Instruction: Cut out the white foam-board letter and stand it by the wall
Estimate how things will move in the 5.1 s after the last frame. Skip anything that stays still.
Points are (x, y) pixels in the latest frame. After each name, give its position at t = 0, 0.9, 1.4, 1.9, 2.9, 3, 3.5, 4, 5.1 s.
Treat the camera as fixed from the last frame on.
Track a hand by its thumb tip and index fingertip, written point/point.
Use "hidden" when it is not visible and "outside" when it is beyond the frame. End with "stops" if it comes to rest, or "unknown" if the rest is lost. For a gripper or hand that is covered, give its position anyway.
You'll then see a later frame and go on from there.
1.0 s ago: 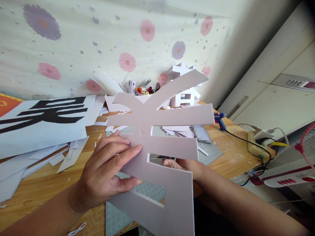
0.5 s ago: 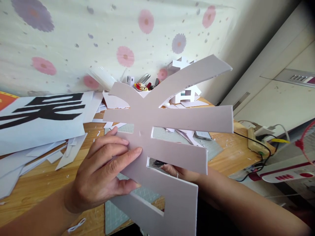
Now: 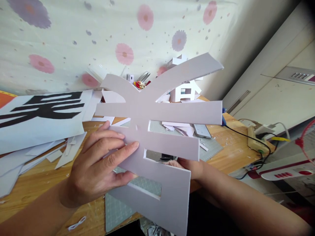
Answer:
black utility knife: (159, 162) (161, 165) (160, 164) (166, 168) (162, 167) (164, 167) (165, 172) hidden (163, 170)
left hand: (135, 163)/(135, 147) (135, 169)/(137, 152) (133, 169)/(140, 154) (135, 170)/(139, 153) (136, 174)/(136, 156) stops

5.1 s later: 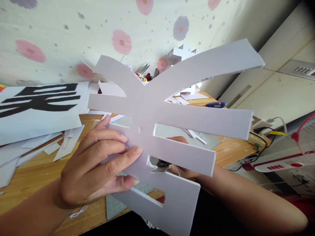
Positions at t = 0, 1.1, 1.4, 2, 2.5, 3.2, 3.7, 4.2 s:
white foam-board character cutout: (144, 133) (144, 134) (142, 133) (143, 133) (142, 130) (147, 135) (152, 137) (150, 135)
black utility knife: (163, 164) (161, 159) (161, 154) (162, 154) (164, 153) (155, 157) (154, 163) (160, 163)
left hand: (138, 167)/(138, 152) (139, 168)/(142, 153) (138, 165)/(140, 151) (141, 175)/(141, 145) (140, 175)/(141, 145) (139, 172)/(145, 149) (140, 168)/(149, 151) (132, 163)/(145, 151)
right hand: (161, 171)/(168, 163) (158, 159)/(157, 156) (159, 155)/(155, 151) unknown

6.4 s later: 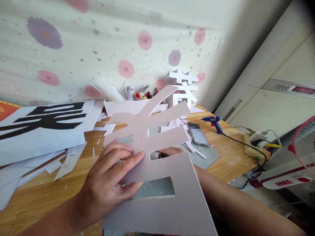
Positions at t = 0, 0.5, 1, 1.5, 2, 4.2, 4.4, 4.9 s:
white foam-board character cutout: (142, 143) (146, 147) (146, 146) (140, 137) (152, 133) (138, 163) (142, 154) (146, 145)
black utility knife: hidden hidden hidden (191, 143) (188, 144) (178, 151) (181, 147) (185, 142)
left hand: (137, 172)/(142, 156) (136, 177)/(144, 163) (133, 171)/(144, 161) (127, 155)/(140, 151) (110, 139)/(110, 127) (125, 158)/(118, 155) (123, 144)/(118, 149) (110, 130)/(111, 133)

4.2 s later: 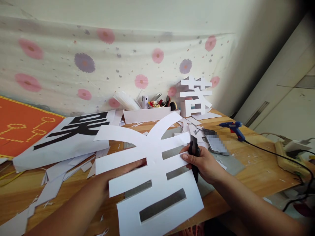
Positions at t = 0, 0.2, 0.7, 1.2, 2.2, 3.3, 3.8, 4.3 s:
white foam-board character cutout: (155, 167) (159, 159) (162, 150) (150, 113) hidden (155, 121) (157, 121) (151, 130)
black utility knife: (194, 157) (197, 154) (201, 149) (190, 160) hidden (188, 148) (183, 150) (176, 158)
left hand: (143, 162)/(137, 158) (141, 148)/(137, 153) (130, 135)/(131, 138) (132, 140)/(130, 129) (116, 128)/(114, 122) (139, 146)/(137, 151) (142, 156)/(141, 149) (139, 156)/(140, 147)
right hand: (181, 154)/(183, 156) (184, 150)/(185, 151) (193, 138)/(188, 138) (180, 142)/(179, 137) unknown

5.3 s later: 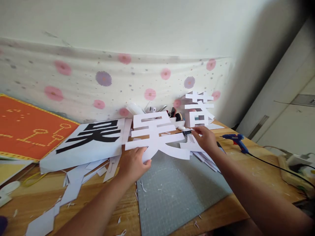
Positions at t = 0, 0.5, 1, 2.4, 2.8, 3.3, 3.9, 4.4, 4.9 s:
white foam-board character cutout: (154, 133) (169, 134) (179, 131) (190, 126) (189, 126) (201, 123) (232, 121) (176, 137) (158, 155)
paper template with black printed character: (89, 139) (89, 139) (89, 139) (101, 124) (83, 140) (82, 145) (79, 154) stops
large white foam-board sheet: hidden hidden hidden (113, 133) (121, 130) (93, 117) (161, 208) (162, 217) (174, 232)
left hand: (148, 158)/(146, 149) (157, 164)/(155, 154) (158, 165)/(154, 160) (103, 133)/(100, 123) (122, 140)/(121, 134) (85, 103)/(78, 111) outside outside (141, 197)/(139, 178)
right hand: (191, 133)/(189, 132) (188, 170)/(187, 158) (197, 166)/(196, 156) (201, 159)/(203, 151) (201, 159)/(202, 151) (209, 153)/(209, 149) (227, 146)/(224, 145) (190, 172)/(191, 161) (180, 196)/(177, 181)

